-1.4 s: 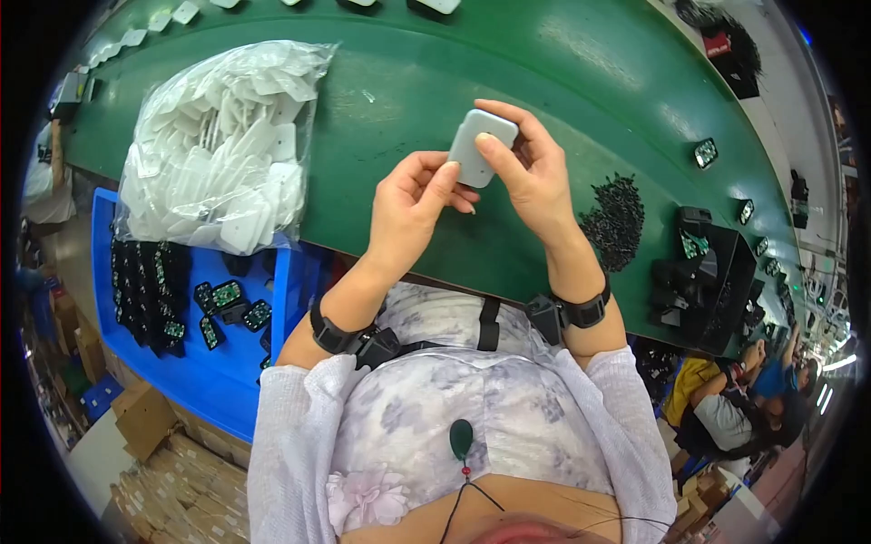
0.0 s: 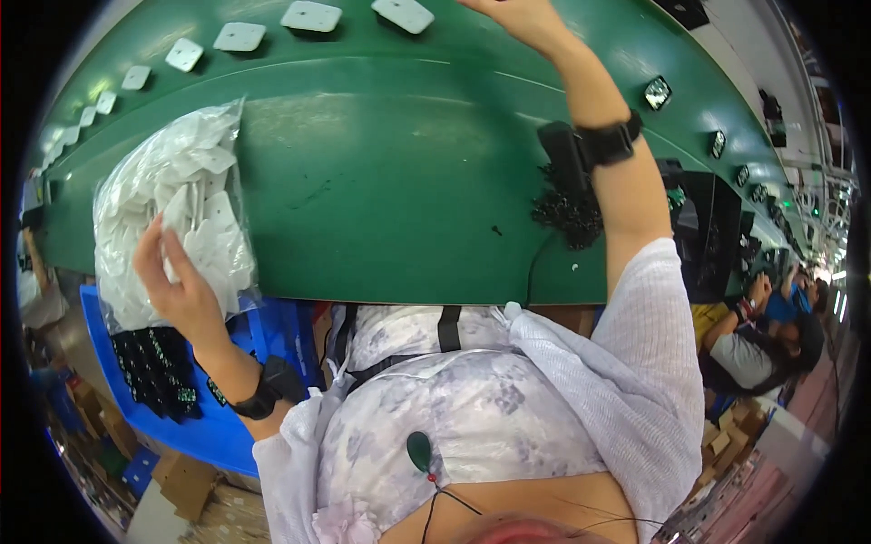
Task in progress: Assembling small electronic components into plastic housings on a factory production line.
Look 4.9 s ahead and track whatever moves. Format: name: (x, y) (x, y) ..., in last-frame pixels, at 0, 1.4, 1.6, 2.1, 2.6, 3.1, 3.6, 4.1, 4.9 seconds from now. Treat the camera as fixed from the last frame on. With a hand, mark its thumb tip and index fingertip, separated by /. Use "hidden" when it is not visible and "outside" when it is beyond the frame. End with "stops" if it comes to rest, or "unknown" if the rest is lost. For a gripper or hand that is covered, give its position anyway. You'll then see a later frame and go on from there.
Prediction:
white plastic cover: hidden (435, 194) (430, 192) (430, 200) (432, 203) (445, 221) (375, 192) (396, 187) hidden
black housing with circuit board: (657, 92) (657, 92) (657, 92) (657, 92) (657, 92) (657, 92) (640, 91) (480, 151) (379, 197)
small black button pin: hidden hidden (435, 214) (432, 212) (425, 215) (430, 221) (365, 186) (396, 185) hidden
left hand: (166, 234)/(160, 224) (427, 224)/(438, 208) (423, 222)/(426, 211) (420, 222)/(415, 190) (421, 221)/(421, 218) (417, 230)/(427, 212) (350, 164)/(361, 149) (372, 207)/(381, 166) (357, 217)/(379, 179)
right hand: outside (452, 217)/(454, 202) (448, 220)/(446, 207) (449, 220)/(452, 210) (434, 219)/(447, 216) (440, 229)/(461, 223) (639, 56)/(664, 70) (490, 162)/(481, 126) (420, 202)/(392, 176)

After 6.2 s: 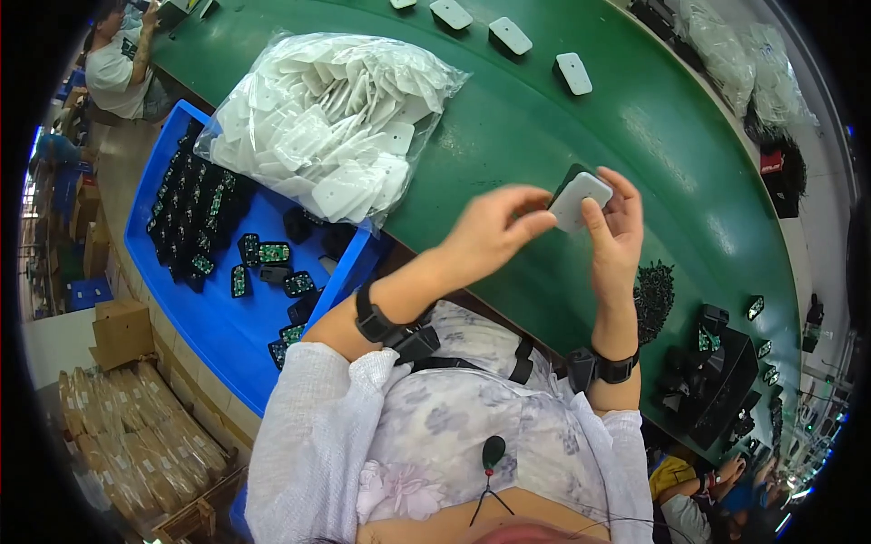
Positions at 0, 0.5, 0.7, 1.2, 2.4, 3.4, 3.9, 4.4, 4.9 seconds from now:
white plastic cover: (580, 201) (632, 120) (621, 115) (607, 100) stops
black housing with circuit board: (570, 180) (585, 150) (591, 139) (602, 113) stops
white plastic cover: hidden hidden hidden (397, 126) (559, 229) (547, 243) (559, 218) stops
left hand: (548, 217)/(545, 200) (401, 141)/(381, 125) (401, 138)/(385, 129) (395, 124)/(392, 124) (549, 225)/(562, 212) (542, 245)/(556, 236) (540, 224)/(548, 220) (541, 226)/(549, 219) (544, 232)/(548, 226)
right hand: (588, 200)/(601, 172) (619, 114)/(619, 103) (613, 114)/(612, 104) (646, 124)/(651, 114) (640, 250)/(648, 243) (565, 247)/(570, 244) (565, 236)/(571, 236) (561, 231)/(569, 235) (556, 230)/(564, 236)

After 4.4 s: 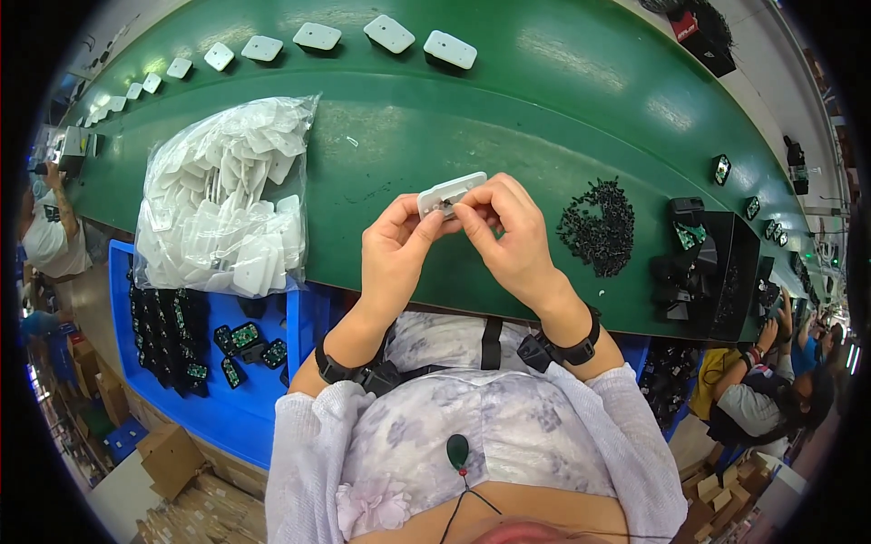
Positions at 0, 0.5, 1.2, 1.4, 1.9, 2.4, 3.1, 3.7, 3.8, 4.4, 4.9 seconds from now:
white plastic cover: (452, 194) (457, 197) (512, 222) (436, 204) (427, 199) stops
small black button pin: (446, 205) (446, 210) (466, 210) (409, 196) (407, 186) (407, 186) hidden hidden hidden hidden hidden
black plastic housing: (686, 208) (686, 208) (686, 208) (690, 206) (700, 202) (664, 165) (489, 118) (439, 113) (438, 114) (439, 123) (437, 132)
green circuit board: hidden hidden hidden hidden (691, 218) (631, 177) (458, 126) (445, 115) (441, 115) (430, 125) (424, 134)
left hand: (437, 212)/(445, 200) (442, 217)/(443, 210) (420, 194)/(430, 187) (389, 169)/(395, 166) (385, 179)/(386, 157) (553, 192)/(548, 124) (478, 158)/(441, 95) (444, 146)/(439, 112) (443, 145)/(437, 110) (435, 152)/(429, 113) (415, 139)/(409, 114)
right hand: (458, 208)/(469, 207) (454, 209)/(465, 210) (497, 220)/(514, 202) (655, 204)/(659, 170) (697, 212)/(699, 188) (680, 189)/(640, 141) (501, 142)/(480, 107) (465, 130)/(432, 113) (460, 130)/(432, 115) (454, 139)/(428, 123) (451, 147)/(428, 123)

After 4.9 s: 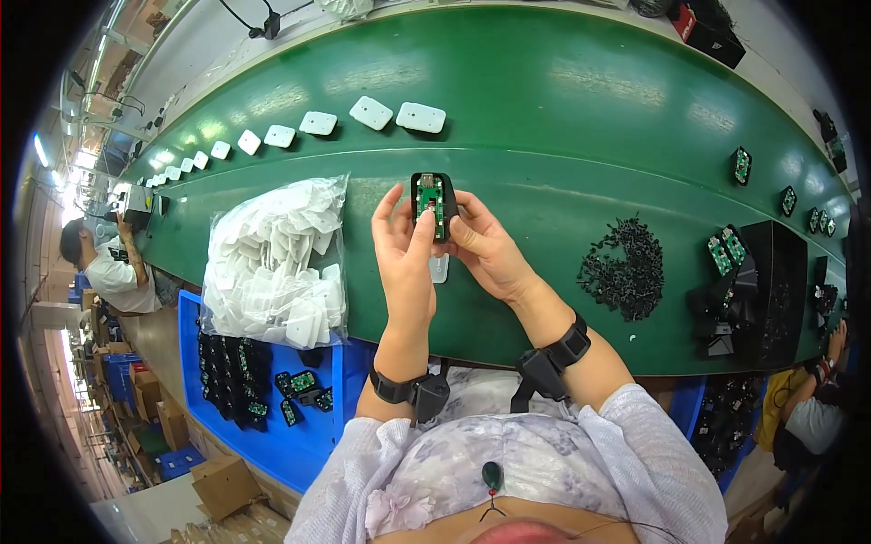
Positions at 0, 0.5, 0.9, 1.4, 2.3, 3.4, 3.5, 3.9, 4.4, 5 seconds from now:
white plastic cover: (438, 267) (438, 267) (438, 267) (438, 267) (438, 267) hidden hidden hidden (459, 247) (470, 164)
black plastic housing: (433, 205) (432, 206) (431, 218) (432, 222) (430, 233) (448, 259) (450, 259) (457, 256) (439, 233) (447, 146)
green circuit board: (430, 205) (432, 207) (431, 221) (430, 225) (430, 236) hidden hidden hidden hidden hidden
left hand: (421, 212)/(417, 188) (436, 219)/(417, 184) (433, 224)/(434, 178) (426, 222)/(421, 195) (424, 233)/(415, 210) (422, 268)/(436, 234) (423, 268)/(445, 239) (445, 266)/(449, 236) (451, 257)/(456, 253) (333, 248)/(323, 229)
right hand: (453, 215)/(435, 193) (458, 211)/(436, 189) (465, 219)/(431, 203) (466, 214)/(421, 216) (440, 236)/(428, 215) (480, 264)/(465, 238) (480, 265)/(464, 240) (481, 254)/(463, 230) (464, 241)/(462, 208) (469, 156)/(468, 126)

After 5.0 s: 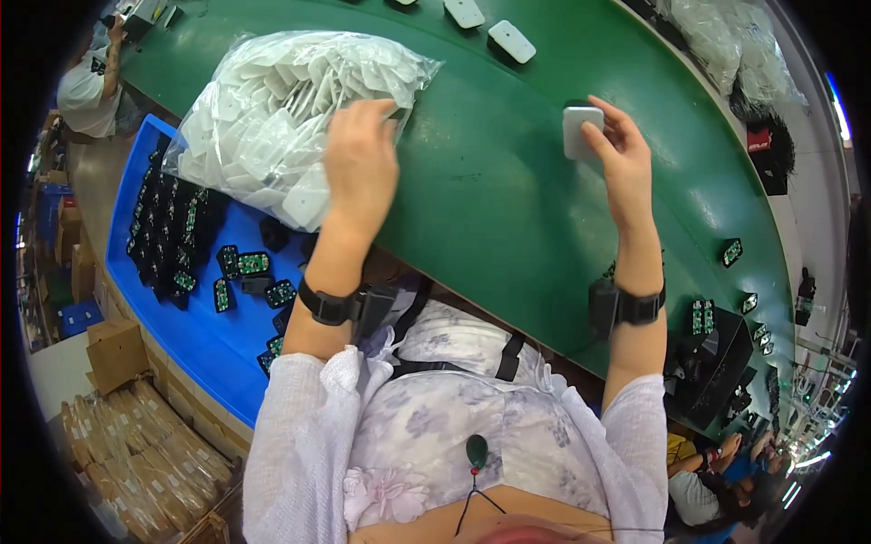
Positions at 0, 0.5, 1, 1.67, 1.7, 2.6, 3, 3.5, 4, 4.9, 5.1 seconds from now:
white plastic cover: (582, 133) (558, 89) (535, 68) stops
black plastic housing: (578, 106) (552, 102) (525, 81) stops
white plastic cover: hidden hidden hidden (525, 198) (528, 197) (577, 187) (580, 198) (585, 199) (586, 188) (557, 193) (528, 194)
small black button pin: hidden hidden hidden hidden hidden hidden (588, 203) (585, 196) (575, 194) (558, 184) (531, 187)
black housing with circuit board: (732, 252) (732, 252) (732, 252) (732, 252) (732, 252) (732, 252) (732, 252) (732, 252) (732, 252) (732, 252) (717, 230)
left hand: (389, 127)/(391, 101) (356, 119)/(360, 102) (310, 100)/(296, 91) (510, 184)/(517, 170) (514, 185)/(520, 171) (564, 182)/(578, 176) (570, 199)/(587, 192) (577, 199)/(583, 188) (573, 198)/(576, 192) (545, 159)/(554, 159) (533, 162)/(535, 163)
right hand: (584, 126)/(591, 100) (549, 82)/(548, 74) (581, 177)/(605, 158) (606, 257)/(614, 253) (607, 256)/(615, 252) (617, 195)/(610, 187) (597, 208)/(603, 202) (591, 209)/(601, 207) (579, 200)/(588, 205) (612, 202)/(622, 192) (716, 207)/(734, 219)

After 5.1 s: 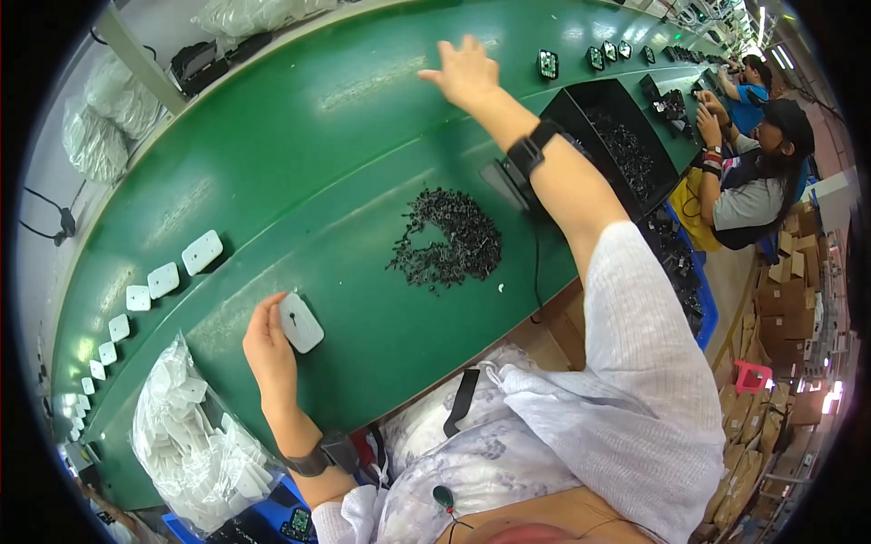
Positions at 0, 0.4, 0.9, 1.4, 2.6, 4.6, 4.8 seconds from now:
white plastic cover: (299, 322) (295, 331) (309, 328) hidden (270, 258) (254, 216) (254, 216)
small black button pin: (294, 317) (292, 326) (311, 323) hidden hidden hidden hidden
black housing with circuit board: (432, 88) (346, 139) (308, 297) (306, 329) (246, 247) (265, 228) (265, 228)
white plastic cover: hidden hidden hidden hidden hidden (435, 221) (395, 248)
left hand: (274, 305)/(280, 296) (306, 335)/(274, 312) (296, 352)/(277, 325) (293, 360)/(293, 327) (237, 394)/(216, 388) (420, 234)/(421, 227) (379, 262)/(383, 250)
right hand: (420, 73)/(446, 50) (347, 149)/(341, 115) (333, 296)/(306, 278) (330, 328)/(301, 317) (267, 251)/(254, 213) (450, 217)/(452, 182) (444, 255)/(450, 231)

